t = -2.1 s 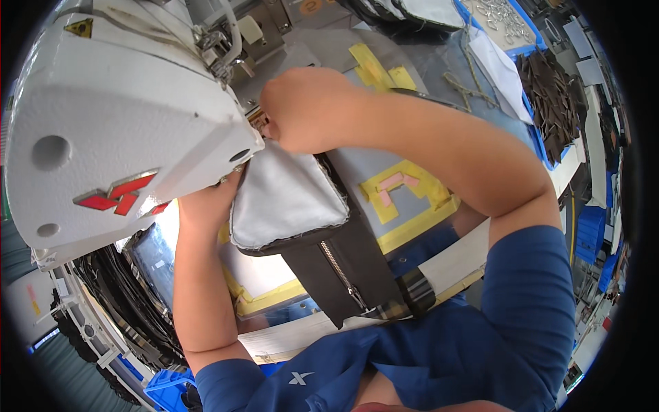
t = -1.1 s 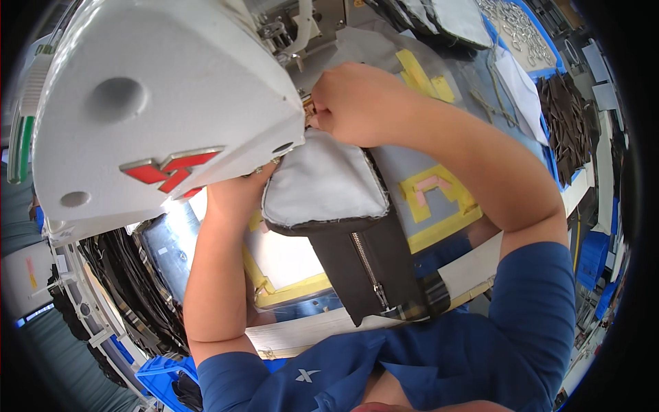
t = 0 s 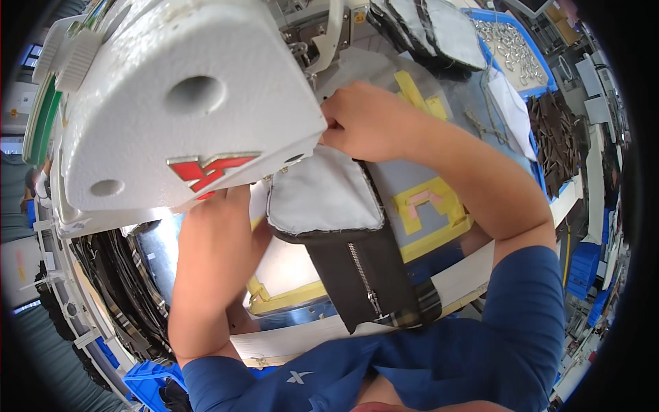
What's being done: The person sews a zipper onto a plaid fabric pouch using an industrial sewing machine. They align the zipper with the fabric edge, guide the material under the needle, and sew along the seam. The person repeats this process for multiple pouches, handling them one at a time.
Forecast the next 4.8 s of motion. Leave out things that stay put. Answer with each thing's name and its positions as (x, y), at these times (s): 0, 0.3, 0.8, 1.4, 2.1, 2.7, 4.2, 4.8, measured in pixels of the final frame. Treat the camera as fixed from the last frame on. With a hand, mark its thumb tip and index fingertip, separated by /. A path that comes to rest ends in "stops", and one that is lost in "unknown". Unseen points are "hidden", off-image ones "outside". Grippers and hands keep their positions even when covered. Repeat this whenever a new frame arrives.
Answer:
long black zippered panel with plaid lining: (356, 266) (361, 269) (361, 263) (361, 266) (357, 267) (363, 268) (337, 338) (429, 306)
left hand: (268, 229)/(245, 193) (348, 256)/(319, 217) (352, 247)/(336, 187) (354, 248)/(327, 194) (347, 252)/(323, 199) (352, 249)/(343, 195) (251, 298)/(186, 263) unknown
right hand: (326, 138)/(340, 134) (324, 131)/(334, 126) (330, 127)/(317, 114) (343, 141)/(329, 123) (329, 141)/(317, 125) (338, 123)/(333, 115) (404, 327)/(404, 313) (397, 349)/(370, 335)

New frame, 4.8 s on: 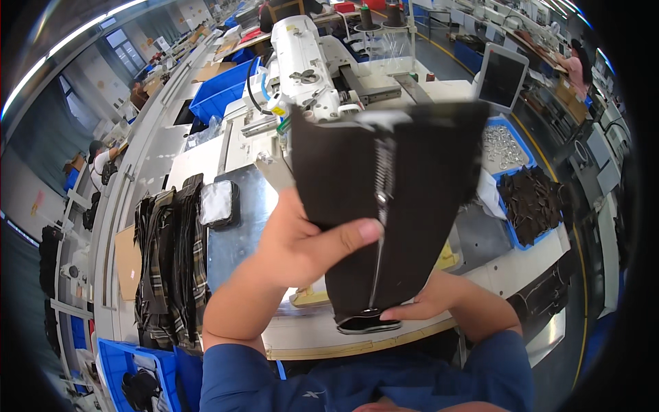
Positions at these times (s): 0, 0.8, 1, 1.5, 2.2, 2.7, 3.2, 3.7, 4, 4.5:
long black zippered panel with plaid lining: (383, 211) (360, 259) (365, 256) (372, 244) (378, 236) (374, 237) (375, 238) (368, 241) (357, 242) (348, 256)
left hand: (376, 223)/(383, 195) (352, 214)/(351, 197) (361, 231)/(357, 206) (367, 258)/(368, 241) (366, 268)/(370, 251) (357, 272)/(374, 263) (353, 282)/(366, 273) (356, 274)/(363, 282) (348, 266)/(348, 275) (350, 286)/(357, 293)
right hand: (383, 321)/(365, 296) (364, 245)/(360, 233) (360, 208)/(354, 201) (393, 254)/(373, 221) (375, 250)/(367, 219) (366, 257)/(358, 231) (367, 253)/(361, 236) (364, 255)/(356, 232) (385, 257)/(361, 216) (381, 261)/(379, 257)

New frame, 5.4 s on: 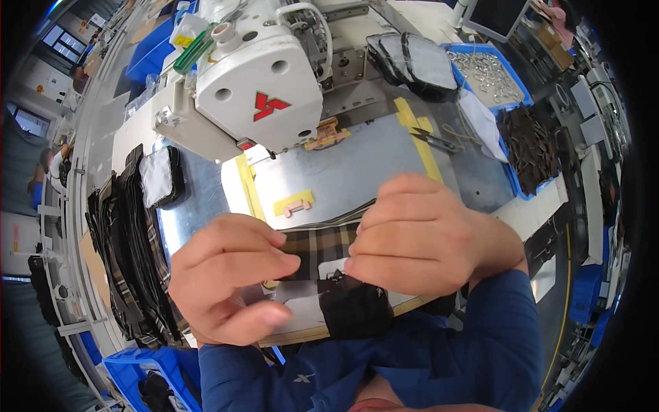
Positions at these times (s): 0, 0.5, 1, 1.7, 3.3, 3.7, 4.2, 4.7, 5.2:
long black zippered panel with plaid lining: (322, 252) (328, 242) (338, 248) (333, 221) (356, 219) stops
left hand: (310, 292)/(291, 264) (317, 276)/(319, 271) (326, 279)/(320, 281) (344, 280)/(345, 251) (354, 224)/(331, 159) (354, 230)/(335, 165) (355, 231)/(337, 167) (352, 232)/(336, 167) (346, 230)/(329, 166)
right hand: (371, 275)/(364, 257) (373, 284)/(363, 269) (372, 289)/(364, 277) (368, 260)/(357, 251) (347, 168)/(351, 141) (348, 204)/(345, 165) (348, 206)/(343, 165) (345, 205)/(343, 166) (490, 112)/(492, 100)

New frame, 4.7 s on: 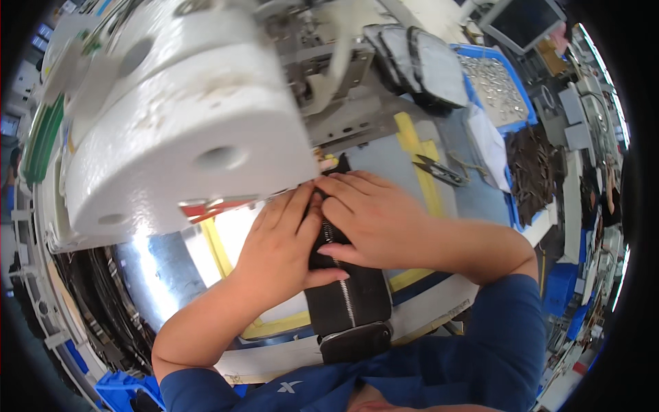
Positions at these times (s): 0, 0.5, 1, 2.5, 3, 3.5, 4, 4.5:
long black zippered panel with plaid lining: (342, 263) (338, 260) (341, 255) (341, 256) (340, 256) (340, 255) (321, 258) (318, 264)
small dark fabric tab: hidden hidden (511, 125) (320, 192) (319, 193) (316, 189) hidden hidden
left hand: (335, 274)/(316, 200) (327, 269)/(306, 197) (326, 268)/(309, 194) (341, 269)/(332, 230) (339, 259)/(321, 213) (331, 254)/(311, 199) (318, 254)/(288, 200) (319, 258)/(286, 205)
right hand: (328, 250)/(325, 202) (496, 131)/(500, 117) (512, 125)/(514, 122) (332, 202)/(320, 187) (334, 201)/(320, 188) (340, 208)/(331, 195) (317, 213)/(305, 194) (314, 218)/(302, 196)

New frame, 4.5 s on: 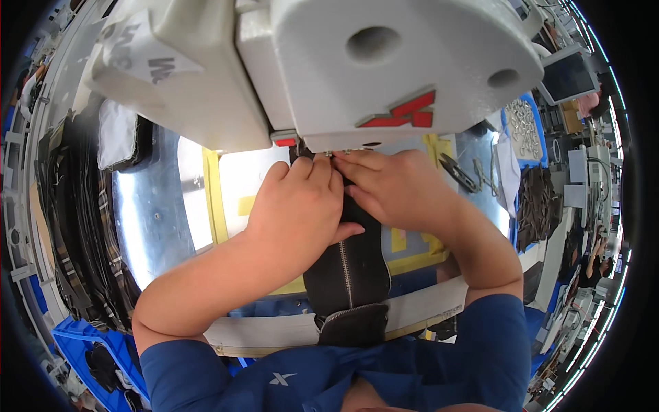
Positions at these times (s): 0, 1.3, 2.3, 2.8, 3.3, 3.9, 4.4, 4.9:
long black zippered panel with plaid lining: (345, 237) (362, 239) (369, 230) stops
metal D-ring: hidden hidden (503, 111) (369, 174) (363, 168) hidden hidden hidden
left hand: (345, 232)/(327, 170) (343, 238)/(348, 170) (357, 234)/(363, 187) (361, 236)/(371, 184) (358, 239)/(363, 175) (360, 237)/(362, 170) (361, 233)/(361, 168) (356, 228)/(355, 169)
right hand: (354, 190)/(347, 166) (376, 201)/(370, 178) (503, 122)/(496, 107) (377, 170)/(368, 163) (375, 168)/(374, 161) (378, 167)/(371, 156) (382, 180)/(372, 157) (381, 174)/(371, 156)

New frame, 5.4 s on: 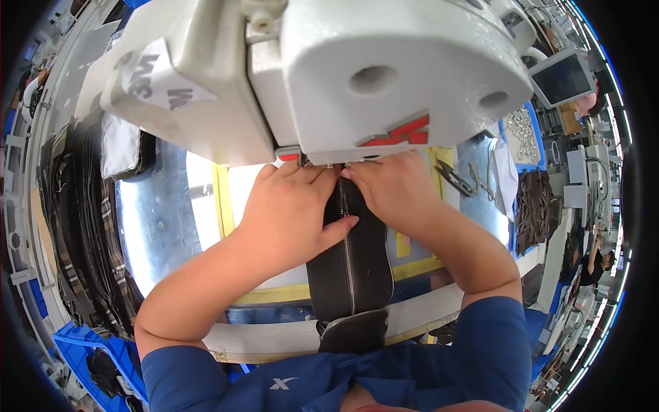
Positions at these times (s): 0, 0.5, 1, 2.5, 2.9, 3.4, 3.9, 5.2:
long black zippered panel with plaid lining: (348, 239) (348, 237) (349, 241) (349, 246) (348, 244) (351, 239) (349, 241) (359, 284)
small zippered pouch with white lining: (489, 107) (489, 107) (489, 107) (489, 107) (489, 107) (489, 107) (491, 97) (374, 242)
left hand: (347, 219)/(333, 173) (345, 220)/(331, 176) (347, 231)/(335, 168) (347, 241)/(329, 165) (348, 242)/(329, 166) (334, 256)/(320, 166) (327, 200)/(310, 177) (320, 243)/(329, 236)
right hand: (354, 178)/(349, 168) (355, 183)/(348, 170) (344, 210)/(350, 168) (339, 227)/(349, 165) (338, 226)/(349, 165) (340, 241)/(349, 234) (468, 123)/(476, 121) (380, 243)/(381, 233)

